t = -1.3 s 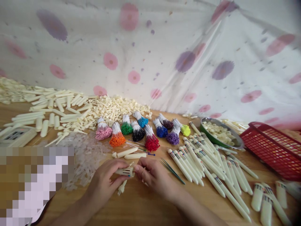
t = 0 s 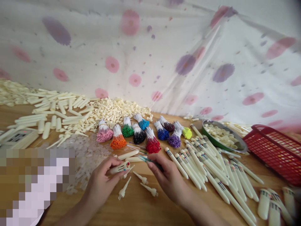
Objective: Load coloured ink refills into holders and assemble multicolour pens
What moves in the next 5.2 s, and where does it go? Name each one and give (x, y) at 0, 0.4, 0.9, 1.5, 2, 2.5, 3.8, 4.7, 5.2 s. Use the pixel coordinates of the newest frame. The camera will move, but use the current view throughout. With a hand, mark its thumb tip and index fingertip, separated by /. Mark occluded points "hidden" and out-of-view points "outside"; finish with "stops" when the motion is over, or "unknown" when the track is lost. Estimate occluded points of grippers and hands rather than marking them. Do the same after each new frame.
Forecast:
teal tweezers: (152, 163) (140, 168) (142, 169) (150, 170) (145, 170) (145, 172) (162, 170) (175, 176) hidden
right hand: (149, 162)/(147, 164) (139, 169)/(141, 175) (139, 169)/(141, 175) (144, 170)/(146, 172) (143, 173)/(145, 176) (141, 173)/(144, 178) (159, 171)/(160, 172) (160, 134)/(161, 134) (161, 177)/(169, 186)

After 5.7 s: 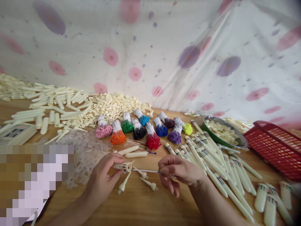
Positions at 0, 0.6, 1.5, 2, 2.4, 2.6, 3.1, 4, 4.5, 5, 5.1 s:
cream slotted refill holder: (122, 166) (125, 169) (130, 173) (124, 168) (123, 165) (122, 165) (123, 167) (125, 169) stops
teal tweezers: hidden hidden hidden hidden (171, 168) (172, 170) (158, 163) (147, 167) (144, 169) (144, 171) (143, 171)
blue ink refill: (147, 171) (144, 171) (137, 174) (131, 168) (130, 163) (129, 162) (129, 164) (131, 166) hidden hidden hidden
left hand: (119, 166)/(123, 164) (122, 169)/(126, 166) (126, 172)/(130, 171) (121, 168)/(125, 166) (126, 168)/(124, 165) (126, 167)/(123, 165) (127, 169)/(124, 166) (129, 172)/(126, 169) (129, 172)/(127, 169) (125, 171)/(127, 168) (124, 171)/(125, 168)
right hand: (161, 173)/(169, 180) (157, 172)/(165, 178) (140, 173)/(148, 184) (153, 164)/(155, 165) (166, 165)/(165, 162) (169, 171)/(171, 170) (153, 163)/(150, 161) (143, 168)/(143, 171) (142, 169)/(144, 175) (141, 172)/(145, 178) (141, 172)/(144, 177)

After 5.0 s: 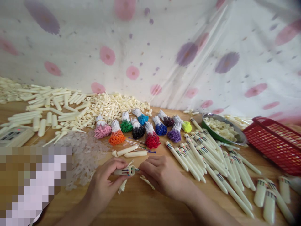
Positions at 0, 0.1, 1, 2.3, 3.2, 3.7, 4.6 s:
cream slotted refill holder: (125, 171) (125, 171) (123, 167) (124, 172) (128, 177) (127, 174) (124, 171)
teal tweezers: (143, 171) (143, 171) (172, 172) (172, 172) hidden hidden (163, 165)
dark brown ink refill: hidden hidden hidden (152, 179) (142, 180) (134, 175) (128, 171)
left hand: (125, 171)/(126, 168) (123, 171)/(125, 168) (125, 168)/(122, 167) (120, 170)/(124, 170) (123, 172)/(129, 174) (123, 173)/(126, 172) (128, 176)/(125, 170)
right hand: (140, 172)/(145, 177) (140, 172)/(144, 177) (174, 123)/(176, 125) (171, 188)/(179, 188) (156, 189)/(161, 190) (142, 173)/(149, 172) (159, 168)/(154, 163)

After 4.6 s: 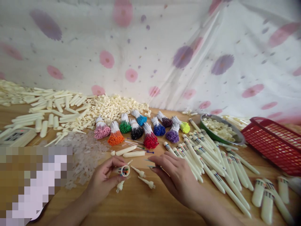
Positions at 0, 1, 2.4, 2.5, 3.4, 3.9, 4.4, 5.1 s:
teal tweezers: (159, 164) (139, 163) (137, 167) (135, 168) (167, 167) (170, 172) stops
purple ink refill: hidden hidden hidden hidden hidden hidden (181, 132) (149, 169)
left hand: (125, 175)/(123, 169) (126, 174)/(129, 165) (121, 171)/(121, 170) (118, 171)/(119, 170) (122, 166)/(118, 165) (123, 168)/(119, 168) (120, 167)/(119, 167) (121, 169)/(123, 169)
right hand: (155, 166)/(150, 162) (141, 168)/(142, 167) (138, 167)/(142, 176) (138, 167)/(141, 177) (166, 167)/(167, 167) (173, 131)/(176, 133) (178, 133)/(176, 137) (167, 173)/(174, 179)

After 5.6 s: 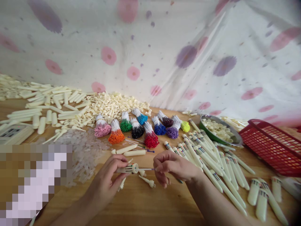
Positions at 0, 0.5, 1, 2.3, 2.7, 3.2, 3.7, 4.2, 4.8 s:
cream slotted refill holder: (128, 169) (130, 170) (130, 170) (126, 172) (121, 170) (112, 164) (111, 164) (124, 164) (129, 169)
teal tweezers: (173, 172) (173, 172) (173, 172) (168, 161) (147, 177) (136, 172) (133, 173) (143, 168) (146, 171)
purple ink refill: (145, 169) (144, 168) (144, 169) (128, 174) hidden hidden hidden hidden hidden
left hand: (123, 171)/(127, 169) (125, 172)/(129, 169) (126, 172)/(129, 170) (121, 171)/(122, 170) (111, 165)/(115, 167) (104, 161)/(107, 164) (105, 160)/(109, 163) (116, 165)/(125, 157) (120, 171)/(130, 160)
right hand: (159, 171)/(166, 175) (159, 167)/(165, 171) (158, 168)/(164, 173) (168, 162)/(168, 164) (143, 179)/(145, 181) (132, 175)/(134, 176) (130, 175)/(132, 177) (143, 168)/(146, 173) (145, 168)/(149, 177)

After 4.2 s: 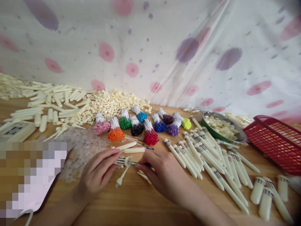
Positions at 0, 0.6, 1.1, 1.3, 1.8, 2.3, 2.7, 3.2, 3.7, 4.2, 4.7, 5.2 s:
cream slotted refill holder: (121, 161) (126, 166) (126, 165) (124, 167) (124, 168) (126, 168) (122, 164) (117, 156) (116, 157) (118, 160) stops
teal tweezers: (140, 165) (142, 168) (144, 164) (142, 166) (140, 168) (139, 169) (141, 160) (166, 168) stops
left hand: (114, 162)/(122, 154) (117, 168)/(127, 157) (119, 166)/(126, 159) (117, 165)/(123, 160) (118, 169)/(125, 162) (118, 168)/(126, 163) (116, 163)/(118, 162) (114, 158)/(112, 156) (114, 158)/(113, 156) (114, 161)/(115, 159) stops
right hand: (140, 165)/(143, 170) (141, 165)/(145, 174) (146, 166)/(146, 170) (146, 166)/(145, 170) (144, 169)/(145, 176) (143, 171)/(143, 177) (145, 163)/(144, 164) (166, 152)/(170, 154) (188, 122)/(191, 120) (184, 126)/(186, 125) (184, 125)/(185, 124) (189, 127)/(190, 129)

